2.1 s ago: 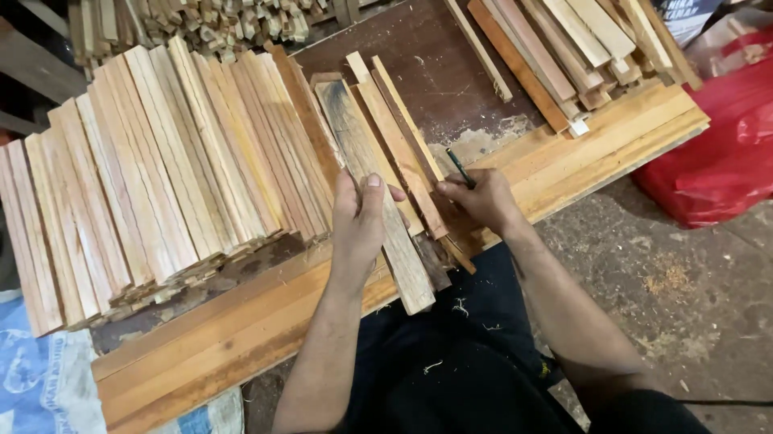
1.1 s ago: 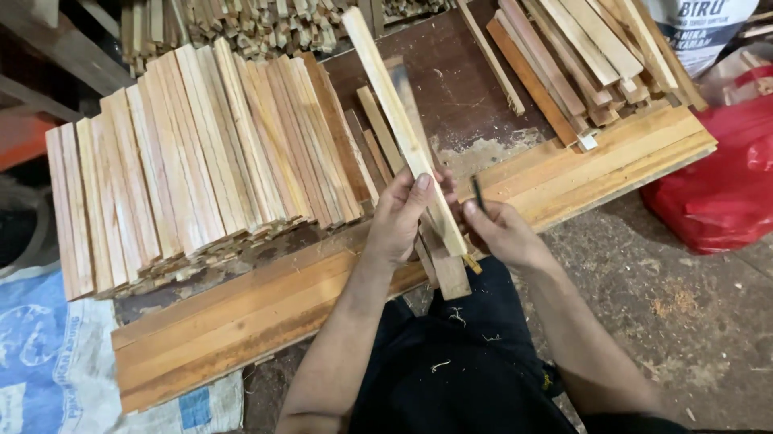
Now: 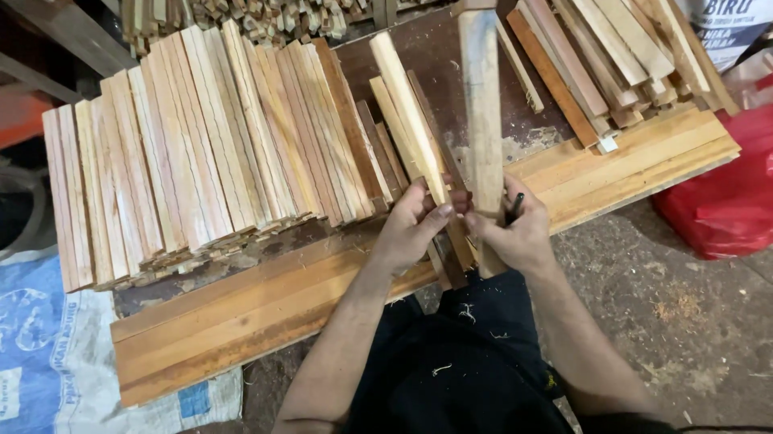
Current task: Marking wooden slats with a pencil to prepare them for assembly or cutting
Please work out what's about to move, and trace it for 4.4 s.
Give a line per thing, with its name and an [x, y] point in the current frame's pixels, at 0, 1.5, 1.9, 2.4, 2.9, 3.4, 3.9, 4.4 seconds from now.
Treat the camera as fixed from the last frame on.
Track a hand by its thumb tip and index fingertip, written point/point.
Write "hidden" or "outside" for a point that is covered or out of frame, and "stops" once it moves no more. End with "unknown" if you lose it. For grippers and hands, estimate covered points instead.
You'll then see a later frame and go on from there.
dark-stained wooden template with end stop: [484, 133] [404, 176] [392, 181] [387, 175] [365, 171] [346, 168] [420, 199] [407, 185]
dark green pencil: [515, 210] [461, 261] [510, 237] [503, 239] [582, 205] [532, 212] [498, 190] [505, 196]
pale yellow wooden slat: [414, 127] [412, 165] [400, 166] [397, 161] [376, 154] [357, 151] [391, 163] [419, 173]
left hand: [452, 206]/[452, 175] [458, 235]/[455, 194] [432, 218]/[433, 169] [434, 215]/[434, 173] [425, 204]/[418, 166] [414, 197]/[404, 159] [483, 272]/[490, 246] [469, 238]/[472, 246]
right hand: [458, 222]/[478, 178] [439, 260]/[449, 216] [477, 233]/[468, 236] [472, 225]/[464, 230] [615, 182]/[527, 176] [502, 194]/[493, 214] [455, 163]/[434, 158] [458, 169]/[439, 177]

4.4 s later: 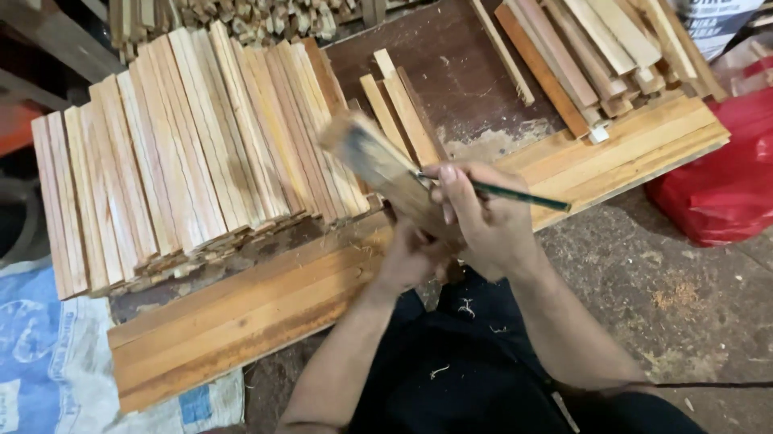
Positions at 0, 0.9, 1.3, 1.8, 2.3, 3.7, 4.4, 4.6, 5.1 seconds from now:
dark-stained wooden template with end stop: [396, 183] [302, 162] [354, 165] [265, 183] [291, 184] [400, 177] [393, 158] [379, 160] [379, 173]
dark green pencil: [493, 190] [535, 202] [451, 207] [326, 145] [352, 191] [456, 206] [474, 215] [458, 233] [458, 250]
pale yellow wooden slat: [406, 170] [315, 141] [364, 149] [283, 116] [303, 123] hidden hidden hidden hidden
pale pink wooden slat: [413, 129] [413, 129] [413, 129] [413, 129] [413, 129] [393, 164] [374, 155] [367, 162] [391, 158]
left hand: [460, 234]/[463, 241] [390, 186]/[374, 146] [396, 200]/[389, 157] [276, 182]/[267, 156] [299, 182]/[300, 158] [407, 182]/[417, 174] [432, 217]/[414, 168] [436, 206]/[427, 173] [437, 214]/[430, 177]
right hand: [445, 165]/[427, 174] [510, 187]/[494, 210] [429, 215]/[417, 207] [311, 162]/[327, 175] [347, 215]/[346, 197] [443, 219]/[443, 236] [457, 211]/[450, 197] [425, 235]/[436, 196] [437, 236]/[443, 204]

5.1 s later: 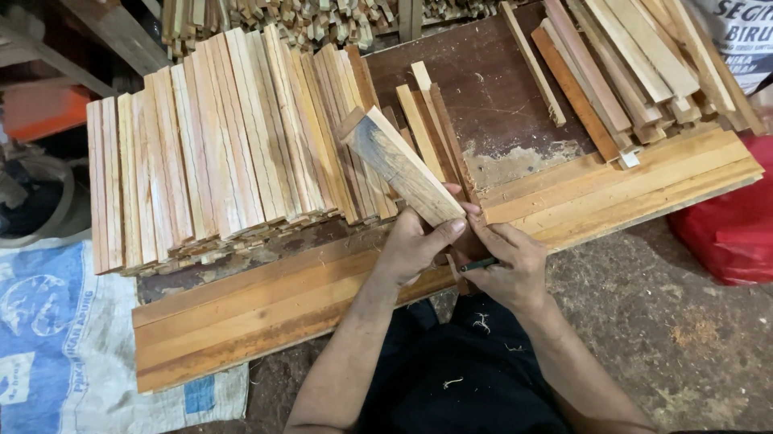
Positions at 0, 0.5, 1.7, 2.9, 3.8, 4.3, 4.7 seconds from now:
dark-stained wooden template with end stop: [413, 181] [413, 180] [368, 155] [373, 156] [431, 189] [428, 185] [366, 158]
dark green pencil: [481, 264] [482, 271] [528, 231] [518, 228] [525, 188] [522, 188] [499, 202]
pale pink wooden slat: [424, 168] [424, 169] [381, 139] [391, 140] hidden hidden [382, 141]
left hand: [466, 226]/[460, 189] [466, 225]/[460, 186] [437, 204]/[435, 162] [457, 225]/[457, 193] [497, 263]/[483, 290] [504, 267]/[479, 296] [462, 212]/[458, 197]
right hand: [459, 248]/[470, 217] [460, 242]/[470, 219] [493, 231]/[484, 217] [482, 191]/[458, 203] [479, 146]/[452, 154] [476, 148]/[449, 158] [461, 174]/[440, 185]

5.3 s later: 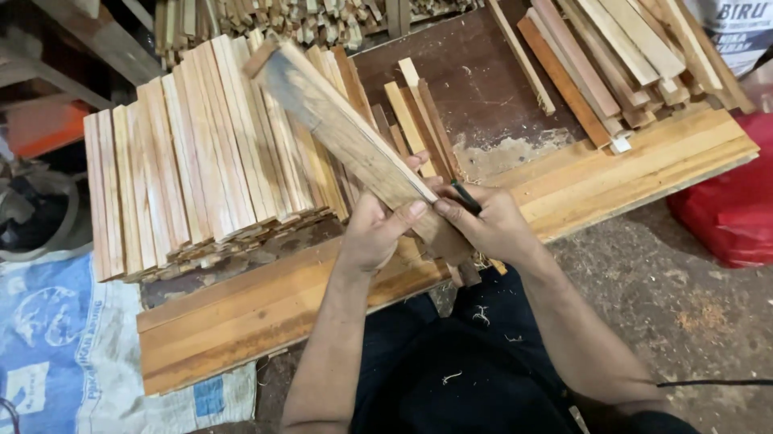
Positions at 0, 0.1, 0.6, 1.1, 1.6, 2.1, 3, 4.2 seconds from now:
dark-stained wooden template with end stop: [360, 157] [358, 166] [299, 178] [325, 175] [406, 187] [422, 173] [467, 128] [391, 176]
dark green pencil: [467, 200] [462, 196] [381, 151] [391, 149] [477, 175] [507, 203] [522, 191] [479, 262]
pale pink wooden slat: [368, 133] [364, 133] [331, 122] [328, 135] [328, 135] [328, 135] hidden hidden
orange-brown wooden slat: [447, 143] [447, 143] [447, 143] [447, 143] [452, 150] [399, 153] [368, 165] [399, 165]
left hand: [426, 202]/[417, 154] [409, 202]/[395, 158] [302, 187]/[305, 168] [334, 188]/[334, 166] [415, 198]/[377, 162] [425, 183]/[442, 175] [412, 169]/[414, 161] [458, 217]/[454, 187]
right hand: [441, 210]/[434, 209] [438, 211]/[436, 219] [365, 162]/[360, 171] [374, 168]/[377, 161] [453, 186]/[467, 201] [469, 202]/[465, 219] [505, 185]/[494, 196] [451, 246]/[456, 213]

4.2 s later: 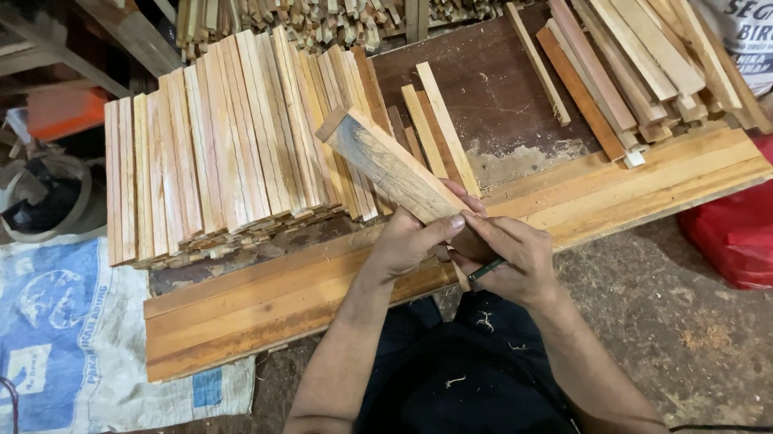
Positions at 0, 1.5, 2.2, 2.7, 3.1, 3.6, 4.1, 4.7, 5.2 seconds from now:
dark-stained wooden template with end stop: [405, 178] [379, 172] [349, 168] [376, 174] [381, 175] [423, 194] [412, 190] [376, 176] [367, 185]
dark green pencil: [487, 269] [525, 229] [571, 227] [521, 221] [574, 217] [517, 196] [526, 208] [518, 211] [517, 208]
orange-brown wooden slat: [413, 168] [391, 151] [365, 147] [397, 157] [403, 158] [442, 180] [429, 173] [395, 159] [390, 167]
left hand: [470, 222]/[467, 192] [448, 205]/[441, 169] [424, 194]/[412, 161] [478, 224]/[469, 184] [461, 224]/[454, 183] [485, 264]/[496, 257] [486, 249]/[487, 222] [460, 216]/[469, 185] [438, 216]/[431, 182]
right hand: [459, 251]/[467, 219] [496, 228]/[485, 222] [560, 214]/[532, 178] [481, 190]/[457, 202] [551, 184]/[518, 194] [468, 152]/[440, 167] [500, 167]/[457, 172] [474, 180]/[457, 200] [487, 201]/[474, 194]

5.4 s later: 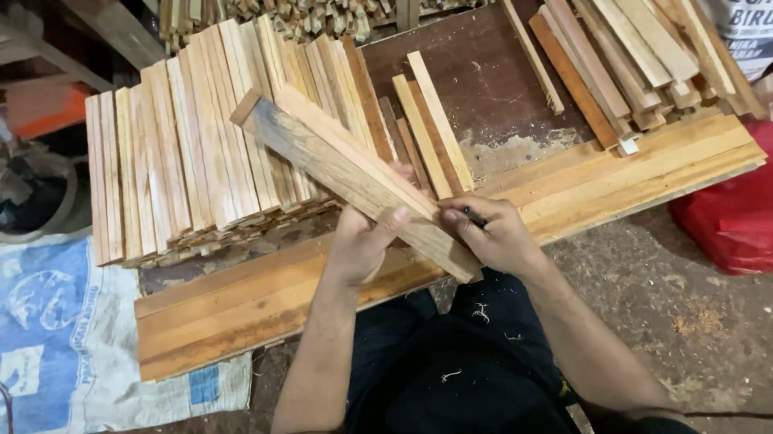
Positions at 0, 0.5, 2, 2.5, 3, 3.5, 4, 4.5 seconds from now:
dark-stained wooden template with end stop: [360, 188] [289, 183] [419, 177] [420, 131] [368, 143] [359, 142] [360, 140] [369, 155]
dark green pencil: [475, 218] [372, 134] [512, 186] [499, 191] [490, 211] [475, 235] [474, 242] [573, 214]
orange-brown wooden slat: [368, 163] [321, 109] [318, 136] stops
cream wooden slat: [441, 121] [441, 121] [385, 106] [305, 119] [367, 118] [368, 119] [369, 120] [384, 131]
left hand: [410, 208]/[399, 164] [296, 169]/[292, 150] [430, 175]/[439, 169] [368, 139]/[386, 131] [435, 193]/[421, 138] [431, 185]/[417, 143] [429, 185]/[411, 140] [441, 201]/[431, 153]
right hand: [448, 219]/[439, 210] [352, 145]/[350, 145] [465, 201]/[463, 194] [463, 187]/[457, 204] [449, 204]/[457, 178] [449, 223]/[458, 187] [449, 224]/[456, 189] [600, 184]/[531, 146]

